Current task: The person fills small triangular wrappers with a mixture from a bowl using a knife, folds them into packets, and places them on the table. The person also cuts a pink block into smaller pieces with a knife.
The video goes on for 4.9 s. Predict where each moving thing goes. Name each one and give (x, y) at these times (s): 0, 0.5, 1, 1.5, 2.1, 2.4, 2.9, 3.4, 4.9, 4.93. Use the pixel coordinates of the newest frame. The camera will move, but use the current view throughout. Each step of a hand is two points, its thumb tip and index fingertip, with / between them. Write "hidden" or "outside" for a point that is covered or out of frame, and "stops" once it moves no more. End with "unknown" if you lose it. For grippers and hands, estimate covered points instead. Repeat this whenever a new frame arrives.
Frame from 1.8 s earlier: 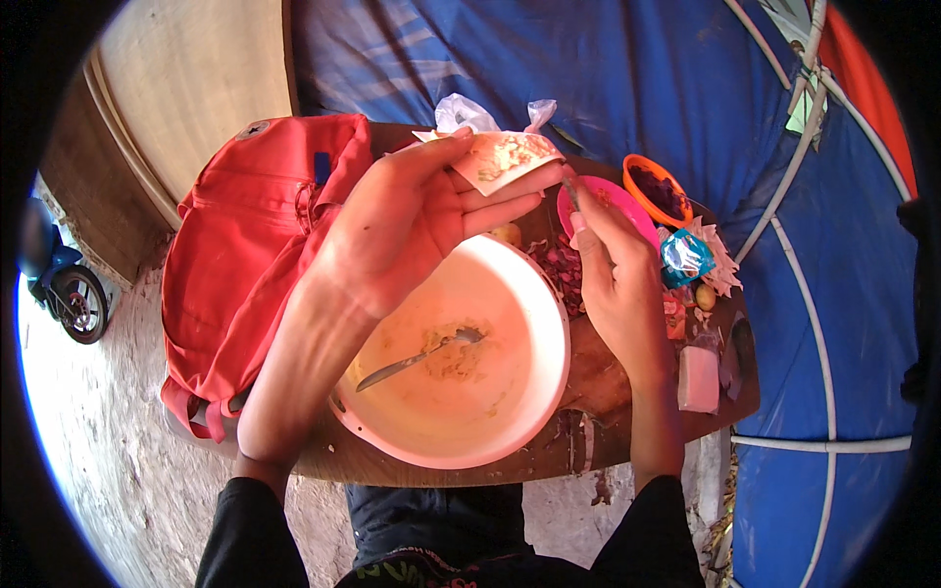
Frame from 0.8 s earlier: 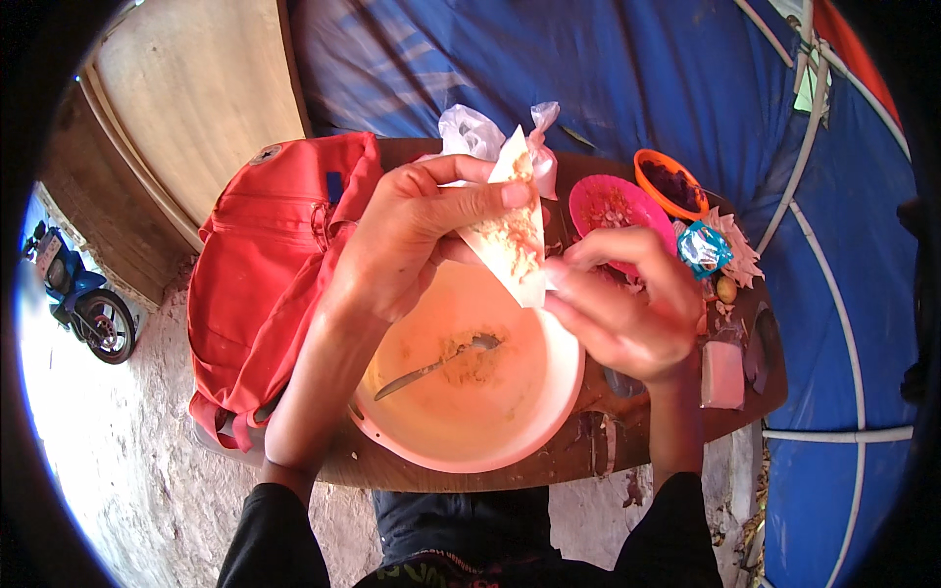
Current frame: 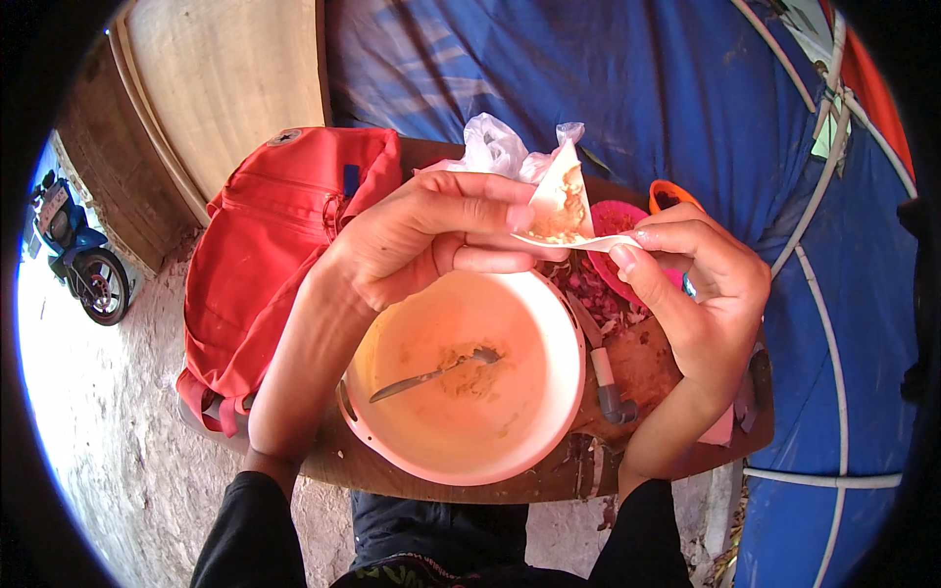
filled triangular wrapper: (562, 213) (548, 267) (552, 257) (546, 270) (566, 263) (568, 277) (563, 270) (566, 231) (550, 256) (550, 256)
left hand: (517, 215)/(542, 201) (529, 250)/(558, 246) (563, 280)/(563, 268) (564, 279)/(557, 263) (536, 289)/(554, 239) (533, 299)/(552, 242) (527, 280)/(544, 254) (532, 262)/(539, 232) (529, 260)/(549, 238) (528, 260)/(548, 238)
right hand: (618, 247)/(623, 230) (585, 259)/(591, 237) (577, 246)/(586, 230) (567, 263)/(574, 234) (569, 285)/(585, 244) (568, 284)/(589, 255) (559, 298)/(570, 251) (571, 257)/(586, 200) (556, 272)/(574, 244) (556, 273)/(573, 246)

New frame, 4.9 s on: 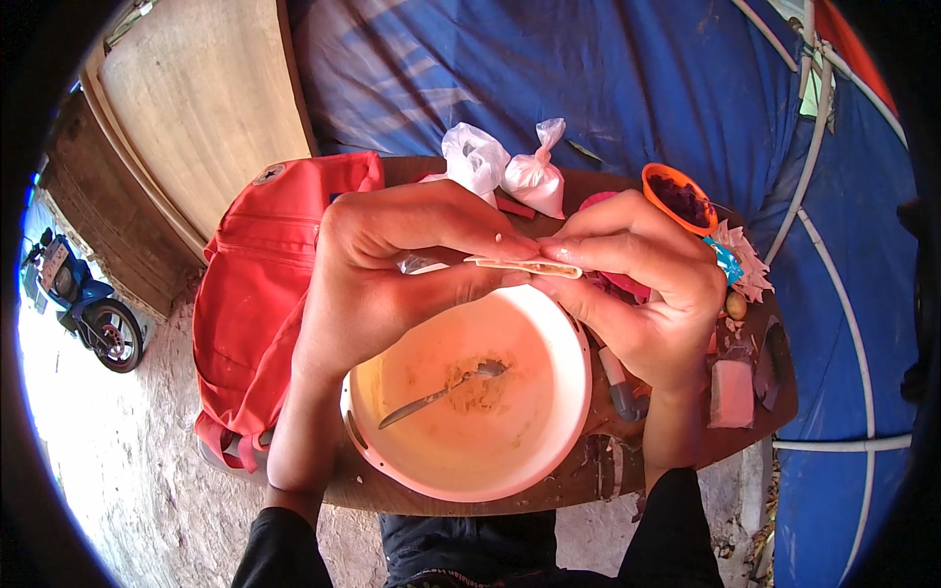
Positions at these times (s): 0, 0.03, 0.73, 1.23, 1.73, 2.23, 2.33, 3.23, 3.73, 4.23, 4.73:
filled triangular wrapper: (529, 266) (529, 266) (534, 269) (533, 257) (536, 252) (537, 254) (532, 254) (550, 232) (539, 244) (516, 255) (539, 248)
left hand: (508, 273)/(524, 249) (507, 273)/(523, 249) (510, 276)/(527, 248) (507, 265)/(522, 241) (503, 261)/(521, 232) (504, 264)/(518, 239) (504, 264)/(519, 240) (511, 245)/(517, 214) (506, 258)/(516, 241) (513, 271)/(525, 236) (496, 259)/(517, 231)
right hand: (540, 280)/(552, 252) (540, 281)/(552, 254) (540, 286)/(548, 256) (545, 278)/(553, 245) (539, 277)/(550, 242) (537, 275)/(549, 245) (536, 273)/(547, 245) (552, 258)/(557, 225) (535, 270)/(544, 237) (529, 276)/(537, 252) (530, 266)/(547, 240)

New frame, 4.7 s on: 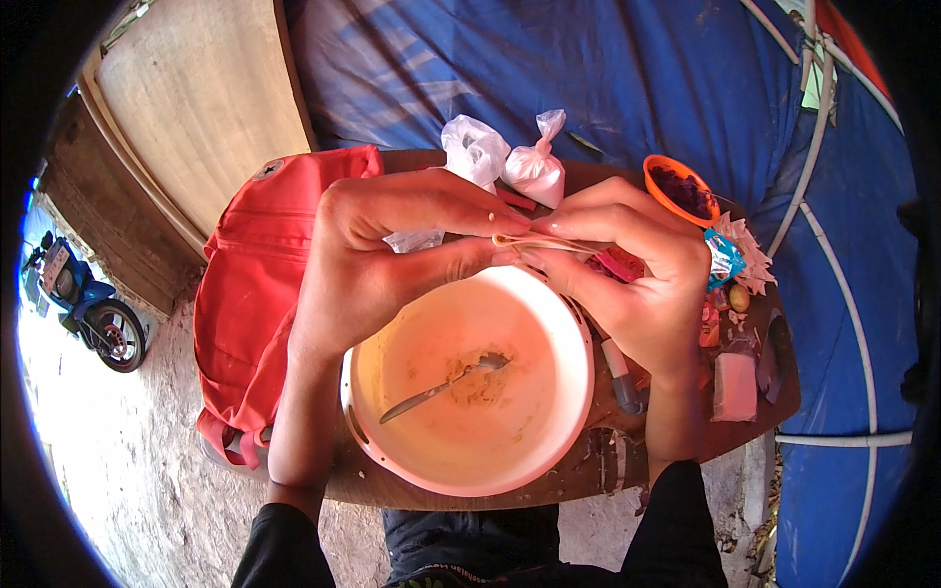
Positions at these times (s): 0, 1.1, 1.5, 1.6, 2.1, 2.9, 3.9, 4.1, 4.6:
filled triangular wrapper: (538, 243) (532, 242) (539, 240) (544, 235) (551, 200) (822, 190) hidden hidden hidden
left hand: (494, 254)/(515, 225) (497, 257)/(512, 231) (490, 243)/(504, 218) (488, 238)/(501, 215) (430, 165)/(459, 167) (260, 131)/(281, 119) (352, 133)/(344, 175) (369, 157)/(365, 172) (324, 145)/(351, 125)
right hand: (529, 261)/(546, 235) (539, 263)/(540, 236) (541, 254)/(548, 228) (542, 254)/(551, 230) (549, 222)/(548, 202) (819, 203)/(813, 197) (630, 336)/(637, 323) (636, 305)/(637, 295) (686, 327)/(729, 298)

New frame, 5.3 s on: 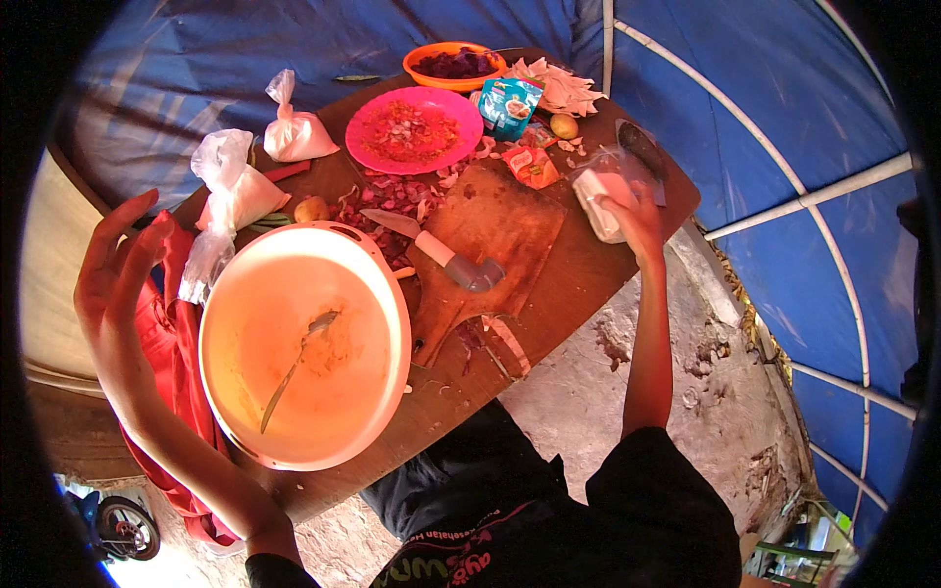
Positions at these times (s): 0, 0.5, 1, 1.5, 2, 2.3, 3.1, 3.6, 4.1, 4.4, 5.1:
plastic pack of pale pink wrappers: (607, 200) (605, 209) (603, 207) (573, 183) (513, 236) (498, 253) (504, 247) (503, 253) (503, 253) (503, 253) (519, 247)
left hand: (140, 233)/(145, 198) (180, 247)/(184, 219) (233, 281)/(231, 272) (199, 295)/(187, 265) (509, 234)/(485, 225) (471, 232)/(488, 228) (494, 246)/(499, 231) (500, 254)/(497, 234) (495, 255)/(497, 237) (497, 259)/(499, 242) (535, 246)/(518, 226)
right hand: (597, 197)/(631, 183) (591, 205)/(609, 202) (602, 197)/(613, 176) (588, 178)/(596, 161) (508, 280)/(541, 234) (507, 297)/(520, 233) (531, 243)/(530, 220) (517, 242)/(513, 227) (518, 241)/(514, 230) (517, 239)/(513, 228) (559, 229)/(558, 224)

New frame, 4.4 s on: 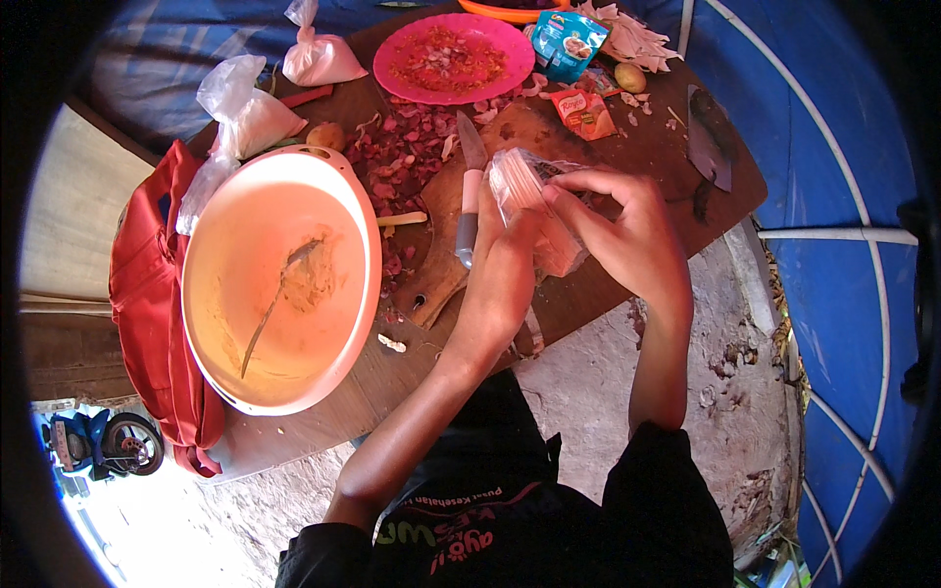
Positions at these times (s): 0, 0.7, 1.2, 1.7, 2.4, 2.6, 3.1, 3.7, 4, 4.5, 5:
knife with pink and gray handle: (472, 188) (472, 188) (472, 188) (472, 188) (514, 192) (554, 262) (581, 160) (528, 291) (521, 271) (622, 259) (594, 254)
plastic pack of pale pink wrappers: (535, 209) (555, 206) (652, 178) (652, 182) (652, 190) stops
square pale pink wrapper sheet: hidden (602, 195) (751, 152) (583, 209) (429, 390) (419, 379) (428, 389) (432, 398) (423, 390) (541, 223) (516, 188)
left hand: (526, 215)/(534, 194) (574, 208)/(558, 180) (654, 186)/(630, 158) (522, 201)/(553, 180) (398, 392)/(419, 369) (382, 384)/(397, 360) (393, 389)/(414, 369) (401, 403)/(421, 379) (399, 391)/(416, 372) (506, 187)/(518, 196) (496, 168)/(490, 122)
right hand: (552, 196)/(551, 181) (606, 193)/(606, 187) (806, 177)/(789, 164) (655, 179)/(641, 174) (518, 222)/(527, 188) (574, 269)/(571, 244) (576, 170)/(582, 152) (543, 319)/(541, 280) (522, 301)/(523, 262) (620, 283)/(631, 263) (599, 282)/(606, 257)

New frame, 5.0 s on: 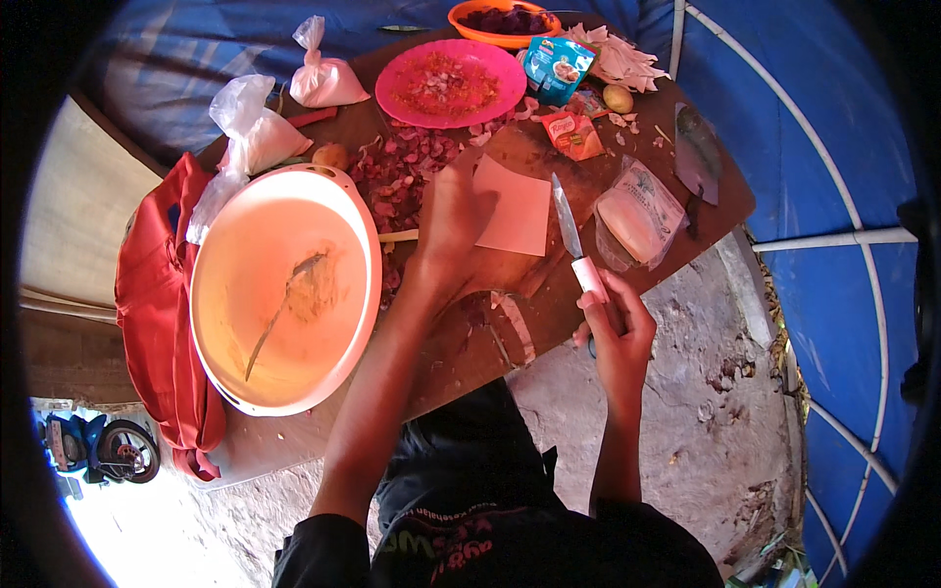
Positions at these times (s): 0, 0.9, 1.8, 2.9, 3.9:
knife with pink and gray handle: (584, 269) (535, 214) (574, 195) (536, 209) (528, 206)
square pale pink wrapper sheet: (509, 207) (522, 218) stops
left hand: (490, 189)/(484, 144) (498, 208)/(474, 167) (526, 261)/(482, 171) (501, 224)/(489, 184) (501, 225)/(489, 181)
right hand: (588, 294)/(594, 271) (551, 224)/(547, 205) (589, 214)/(588, 190) (551, 212)/(550, 203) (540, 209)/(536, 194)

